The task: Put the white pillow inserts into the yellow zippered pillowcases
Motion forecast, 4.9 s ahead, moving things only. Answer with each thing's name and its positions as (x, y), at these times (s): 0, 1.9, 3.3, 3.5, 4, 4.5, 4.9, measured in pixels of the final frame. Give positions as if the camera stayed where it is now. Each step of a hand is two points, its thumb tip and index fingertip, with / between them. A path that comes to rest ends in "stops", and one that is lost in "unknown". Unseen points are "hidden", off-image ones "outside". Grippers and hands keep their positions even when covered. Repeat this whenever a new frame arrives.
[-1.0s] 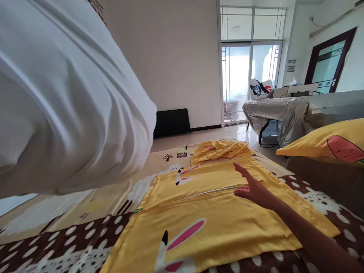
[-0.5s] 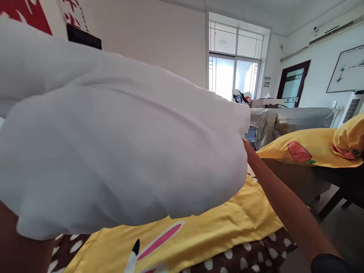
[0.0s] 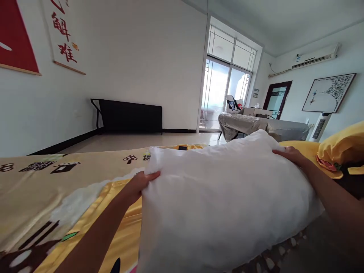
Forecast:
white pillow insert: (227, 201) (223, 198) (224, 205) (225, 205) (218, 199) (219, 196) (222, 195)
left hand: (165, 171)/(161, 175) (156, 236)/(157, 238) (192, 237)/(186, 189) (180, 212)/(180, 199) (174, 195)/(170, 200) (168, 194)/(159, 205) (173, 198)/(164, 213)
right hand: (273, 150)/(279, 153) outside (199, 197)/(192, 195) (199, 198)/(191, 195) (184, 210)/(177, 189) (177, 209)/(176, 183) (179, 203)/(176, 201)

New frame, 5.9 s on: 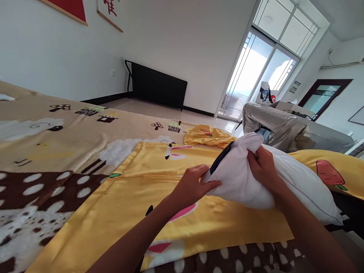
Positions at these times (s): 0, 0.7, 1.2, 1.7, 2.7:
white pillow insert: (276, 178) (294, 156) (294, 160) (263, 174) (258, 177)
yellow rabbit-print pillowcase: (191, 201) (188, 197) (186, 196) (186, 200) (187, 207)
left hand: (220, 180)/(204, 181) (203, 195)/(205, 187) (207, 201)/(205, 199) unknown
right hand: (248, 151)/(249, 155) (309, 113)/(315, 117) (311, 112)/(319, 116) (203, 161)/(201, 163) (197, 169)/(196, 172)

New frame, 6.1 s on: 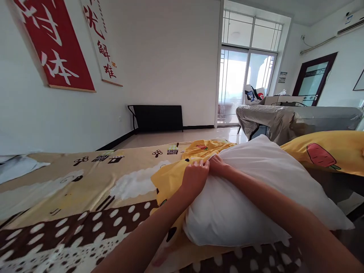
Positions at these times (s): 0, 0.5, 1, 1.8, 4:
white pillow insert: (259, 196) (257, 189) (262, 171) (263, 177) (254, 185)
yellow rabbit-print pillowcase: (173, 186) (175, 212) (202, 211) (198, 203) (178, 191)
left hand: (202, 171)/(206, 166) (180, 190)/(185, 185) (180, 174)/(182, 168) (192, 184)/(191, 184) (175, 201)/(174, 198)

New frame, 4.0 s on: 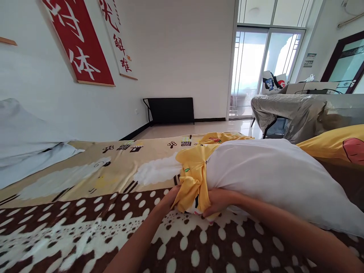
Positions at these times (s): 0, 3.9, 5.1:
white pillow insert: (276, 180) (244, 170) (245, 169)
yellow rabbit-print pillowcase: (195, 180) (195, 173) (192, 169)
left hand: (192, 190)/(191, 187) (178, 181)/(177, 173) (166, 165)/(167, 165)
right hand: (206, 217)/(201, 210) (189, 164)/(185, 161) (185, 172)/(184, 178)

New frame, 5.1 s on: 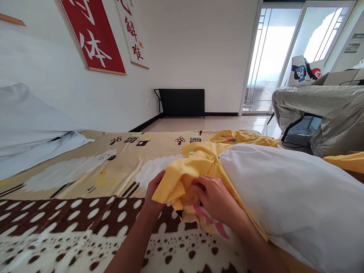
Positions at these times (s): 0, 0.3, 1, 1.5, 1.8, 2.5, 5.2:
yellow rabbit-print pillowcase: (205, 182) (211, 186) (209, 185) (208, 186) (209, 186) (208, 184) (208, 182)
left hand: (171, 172)/(172, 173) (188, 180)/(191, 176) (187, 180)/(184, 178) (194, 180)/(191, 165) (187, 182)/(188, 176) (186, 181)/(181, 175) (180, 180)/(181, 176)
right hand: (195, 189)/(194, 198) (191, 186)/(192, 188) (196, 174)/(195, 175) (197, 174)/(193, 175) (191, 181)/(186, 179) (188, 184)/(186, 185) (189, 195)/(189, 198)

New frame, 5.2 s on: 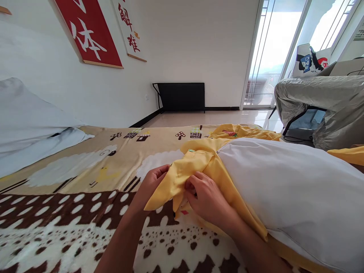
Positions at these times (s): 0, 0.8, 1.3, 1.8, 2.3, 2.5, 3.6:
left hand: (179, 175)/(180, 171) (188, 187)/(189, 182) (185, 186)/(189, 181) (186, 187)/(190, 184) (184, 180)/(186, 184) (184, 181)/(185, 184) (179, 181)/(172, 190)
right hand: (189, 189)/(189, 192) (190, 174)/(193, 180) (190, 174)/(189, 177) (192, 175)/(190, 181) (190, 177)/(188, 181) (193, 174)/(192, 179) (180, 192)/(183, 201)

